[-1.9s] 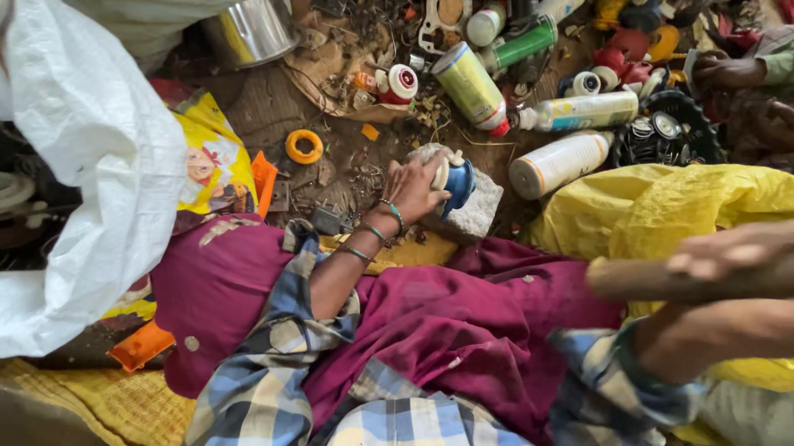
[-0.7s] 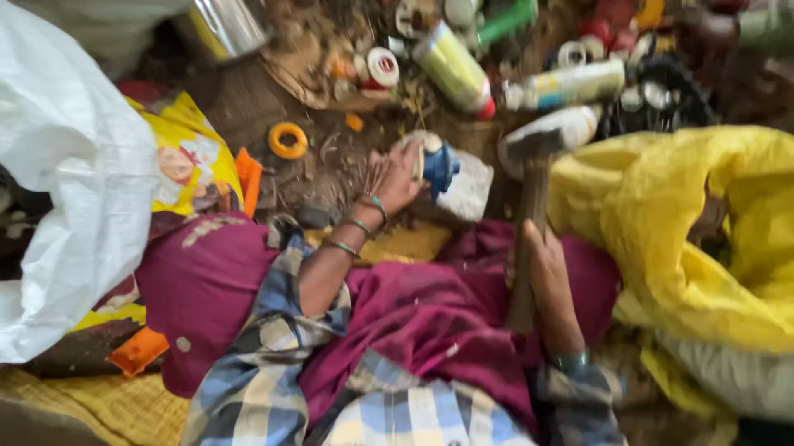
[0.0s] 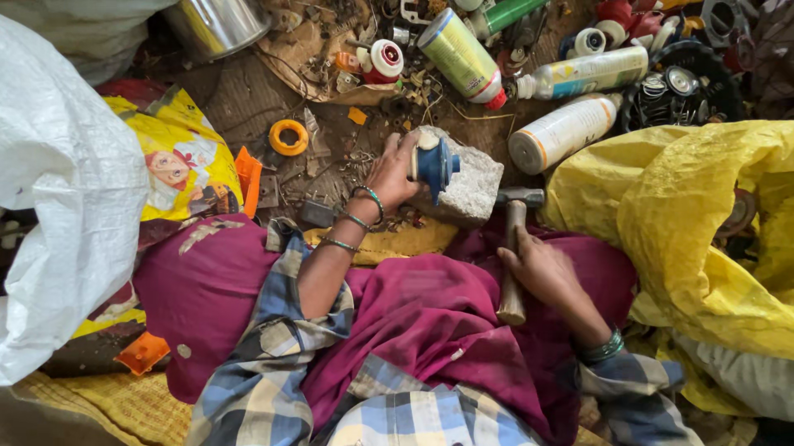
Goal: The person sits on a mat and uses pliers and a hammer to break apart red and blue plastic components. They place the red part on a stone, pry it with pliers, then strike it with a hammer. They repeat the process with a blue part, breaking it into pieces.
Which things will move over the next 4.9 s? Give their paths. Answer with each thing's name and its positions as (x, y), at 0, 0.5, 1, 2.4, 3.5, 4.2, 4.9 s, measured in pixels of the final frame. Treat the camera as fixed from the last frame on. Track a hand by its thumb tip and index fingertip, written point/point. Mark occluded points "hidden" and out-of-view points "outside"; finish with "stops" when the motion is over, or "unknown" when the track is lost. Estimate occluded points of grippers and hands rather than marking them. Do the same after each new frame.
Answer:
blue and white plastic component: (433, 167) (435, 168) (426, 171) (412, 135) (431, 133) (471, 150) (489, 147)
hammer with wooden handle: (515, 251) (517, 221) stops
grey stone block: (458, 177) (460, 180) (450, 161) (443, 115) stops
left hand: (421, 185)/(419, 130) (422, 188)/(420, 131) (404, 181)/(415, 138) (374, 138)/(399, 101) (429, 132)/(410, 127) (464, 172)/(448, 167) (431, 129)/(433, 132)
right hand: (499, 248)/(516, 228) (494, 163)/(504, 176) (499, 141)/(505, 133) (449, 177)/(465, 111) (474, 171)/(480, 153) (472, 159)/(459, 160) (480, 166)/(510, 145)

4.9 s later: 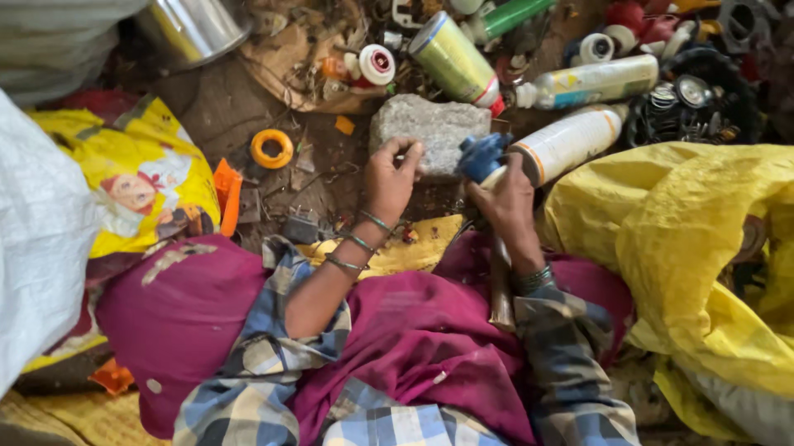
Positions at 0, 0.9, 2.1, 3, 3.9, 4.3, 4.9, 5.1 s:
blue and white plastic component: (484, 160) (482, 164) (461, 178) (562, 167) (466, 168) (472, 184) (495, 170) (554, 157)
left hand: (421, 145)/(423, 148) (418, 145)/(418, 142) (443, 167)/(451, 157) (405, 126)/(413, 124) (455, 178)/(451, 140) (460, 205)/(470, 150) (439, 151)/(431, 124) (418, 138)/(413, 124)
right hand: (474, 181)/(506, 158) (481, 191)/(501, 181) (470, 183)/(450, 178) (504, 180)/(560, 150) (521, 162)/(476, 161) (537, 166)/(462, 173) (531, 163)/(497, 150) (551, 191)/(590, 153)

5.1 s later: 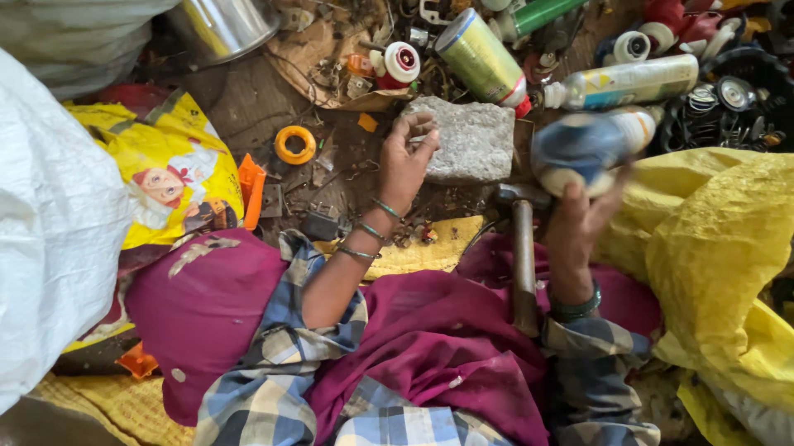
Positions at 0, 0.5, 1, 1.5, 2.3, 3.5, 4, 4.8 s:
blue and white plastic component: (578, 154) (544, 153) (504, 153) (501, 168) (514, 160) (487, 165) (484, 170) (482, 162)
left hand: (435, 133)/(431, 117) (435, 135)/(432, 121) (455, 148)/(453, 132) (477, 182)/(478, 162) (446, 142)/(447, 134) (432, 140)/(433, 133) (431, 136)/(432, 129) (431, 128)/(433, 122)
right hand: (574, 190)/(617, 150) (508, 181)/(578, 139) (479, 185)/(528, 143) (476, 185)/(496, 165) (498, 176)/(525, 146) (479, 185)/(508, 153) (473, 190)/(509, 155) (474, 190)/(506, 160)

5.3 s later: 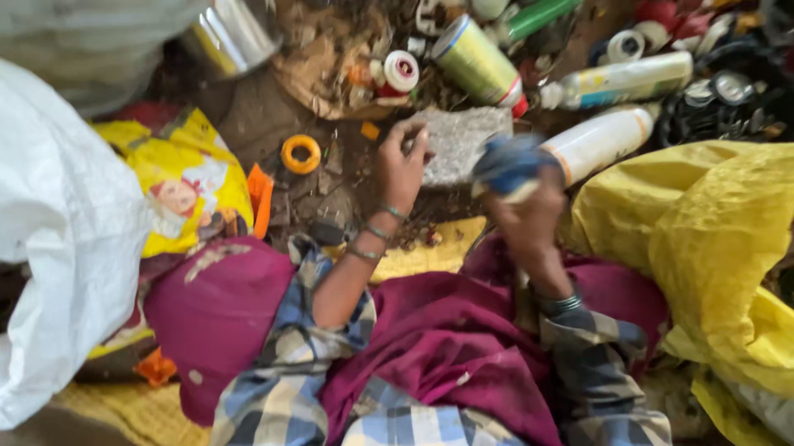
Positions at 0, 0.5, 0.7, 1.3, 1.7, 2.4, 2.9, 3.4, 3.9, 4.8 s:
blue and white plastic component: (510, 167) (476, 175) (480, 175) (474, 181) (475, 180) (475, 168) (481, 187) (488, 175) (513, 155) (499, 151)
left hand: (424, 133)/(425, 127) (447, 141)/(446, 130) (479, 169)/(475, 142) (465, 182)/(475, 140) (455, 182)/(480, 138) (465, 159)/(475, 132) (474, 187)/(487, 151) (424, 129)/(442, 125) (415, 127)/(430, 126) (403, 123)/(418, 117)
right hand: (489, 187)/(506, 170) (469, 202)/(497, 167) (468, 199)/(499, 160) (494, 180)/(490, 166) (514, 167)/(458, 186) (549, 161)/(511, 165) (514, 167)/(470, 170) (517, 166)/(473, 169) (532, 167)/(523, 156) (485, 174)/(512, 139)

